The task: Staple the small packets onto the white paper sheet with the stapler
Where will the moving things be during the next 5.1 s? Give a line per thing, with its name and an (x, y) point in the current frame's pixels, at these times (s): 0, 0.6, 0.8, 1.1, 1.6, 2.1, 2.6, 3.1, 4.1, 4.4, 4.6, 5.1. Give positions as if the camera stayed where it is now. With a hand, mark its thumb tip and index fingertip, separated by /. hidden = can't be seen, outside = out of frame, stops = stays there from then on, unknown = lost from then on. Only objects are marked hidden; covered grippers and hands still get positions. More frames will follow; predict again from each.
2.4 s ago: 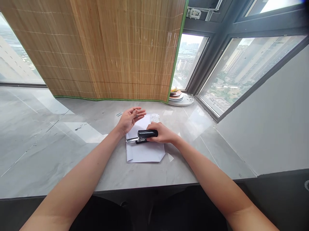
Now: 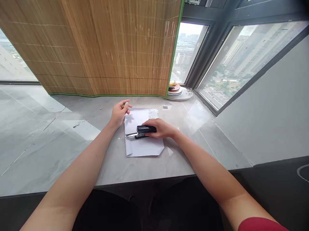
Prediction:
black stapler with orange button: (145, 132) (154, 116) (153, 116) (152, 117) (152, 117) (159, 116) (156, 119) (168, 111) (166, 119) stops
strip of metal staples: (127, 105) (140, 114) (141, 116) hidden hidden hidden hidden hidden hidden hidden hidden hidden
left hand: (131, 104)/(129, 101) (145, 116)/(144, 116) (144, 117)/(144, 117) (145, 119)/(146, 119) (146, 119)/(146, 118) (146, 121)/(146, 118) (149, 120)/(147, 116) (136, 114)/(137, 112) (146, 120)/(147, 119) (149, 130)/(156, 128) stops
right hand: (146, 135)/(141, 129) (156, 118)/(153, 112) (155, 119)/(151, 112) (154, 120)/(151, 113) (155, 119)/(150, 114) (158, 120)/(156, 113) (153, 122)/(152, 115) (166, 113)/(165, 108) (162, 122)/(159, 116) (161, 119)/(158, 115) (160, 119)/(157, 115) (158, 120)/(155, 117)

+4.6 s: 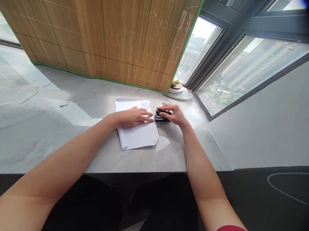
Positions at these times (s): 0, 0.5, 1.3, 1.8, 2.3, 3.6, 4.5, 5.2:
black stapler with orange button: (163, 116) (162, 116) (161, 116) (161, 116) (160, 117) (157, 117) (169, 114) (132, 111)
left hand: (146, 123)/(152, 122) (146, 122)/(151, 122) (145, 122)/(154, 123) (145, 122)/(154, 123) (145, 121)/(153, 123) (145, 122)/(153, 124) (146, 122)/(154, 120) (110, 81)/(103, 92)
right hand: (159, 113)/(157, 109) (157, 114)/(154, 111) (157, 114)/(153, 112) (157, 113)/(153, 111) (157, 115)/(152, 115) (154, 116)/(152, 118) (166, 118)/(165, 112) (135, 119)/(136, 116)

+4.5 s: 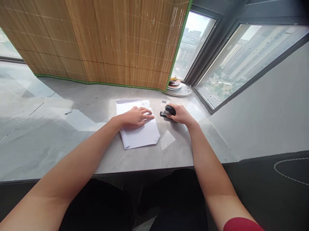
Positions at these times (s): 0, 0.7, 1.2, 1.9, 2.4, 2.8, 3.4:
black stapler with orange button: (169, 112) (133, 113) (168, 129) (133, 128) (107, 132) (134, 130) (145, 129)
white paper sheet: (138, 126) (138, 125) (138, 125) (132, 136) (109, 139) (135, 136) (147, 134)
left hand: (147, 122)/(155, 119) (109, 86)/(103, 97) (110, 82)/(106, 98) (65, 82)/(74, 96) (29, 87)/(50, 100) (54, 82)/(63, 97) (118, 110)/(117, 118)
right hand: (167, 116)/(165, 110) (136, 120)/(137, 117) (168, 114)/(171, 111) (122, 109)/(127, 101) (94, 112)/(98, 101) (128, 110)/(133, 101) (138, 110)/(141, 102)

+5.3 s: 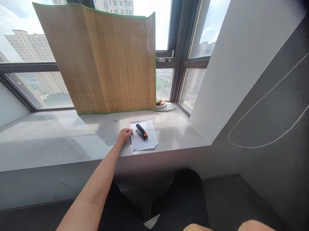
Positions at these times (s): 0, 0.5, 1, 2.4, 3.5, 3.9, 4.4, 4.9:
black stapler with orange button: (141, 132) (141, 132) (141, 132) (140, 133) (120, 141) (135, 134) (141, 135) (141, 135)
strip of metal staples: hidden hidden hidden hidden hidden (113, 141) (125, 131) (137, 121)
left hand: (131, 131)/(132, 136) (132, 130)/(132, 135) (132, 130)/(132, 135) (134, 142)/(129, 135) (104, 140)/(113, 131) (107, 139)/(113, 131) (111, 133)/(122, 133) (120, 132)/(121, 136)

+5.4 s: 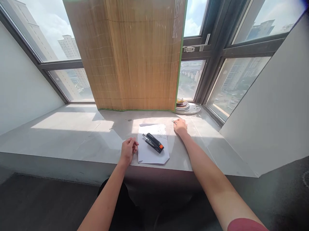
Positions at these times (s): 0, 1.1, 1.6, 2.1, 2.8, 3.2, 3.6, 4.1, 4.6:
black stapler with orange button: (154, 142) (154, 142) (154, 142) (154, 142) (155, 134) (156, 135) (154, 133) (155, 133) (158, 130)
white paper sheet: (153, 144) (153, 144) (153, 144) (153, 144) (153, 138) (152, 132) stops
strip of metal staples: (130, 120) hidden hidden hidden (134, 119) (134, 119) (140, 120) (144, 123) (147, 126)
left hand: (136, 138)/(136, 144) (132, 124)/(132, 124) (131, 125)/(133, 126) (134, 125)/(134, 124) (135, 116)/(134, 116) (138, 118)/(135, 116) (142, 118)/(141, 116) (146, 121)/(146, 120) (151, 128)/(150, 123)
right hand: (174, 123)/(174, 123) (166, 123)/(169, 127) (167, 123)/(169, 126) (157, 140)/(156, 133) (157, 135)/(153, 127) (156, 136)/(153, 130) (155, 135)/(151, 129) (154, 134)/(152, 129) (158, 131)/(156, 126)

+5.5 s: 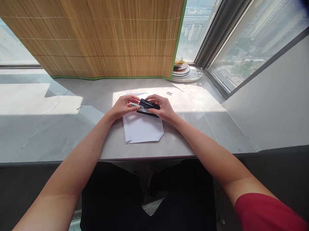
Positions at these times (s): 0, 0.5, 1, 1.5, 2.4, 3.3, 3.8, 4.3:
black stapler with orange button: (149, 107) (157, 105) (151, 110) (168, 101) (160, 105) (158, 107) (156, 109) (166, 102)
white paper sheet: (142, 121) (142, 121) (142, 121) (133, 117) (131, 119) stops
left hand: (141, 111)/(139, 102) (140, 110)/(139, 107) (144, 112)/(143, 104) (132, 104)/(133, 101) (147, 118)/(154, 115) (148, 120)/(155, 117) (148, 120)/(155, 118) (148, 120)/(154, 114)
right hand: (148, 110)/(146, 102) (156, 107)/(153, 99) (149, 112)/(146, 105) (165, 101)/(166, 96) (158, 106)/(153, 101) (157, 107)/(150, 104) (157, 108)/(149, 108) (166, 101)/(160, 95)

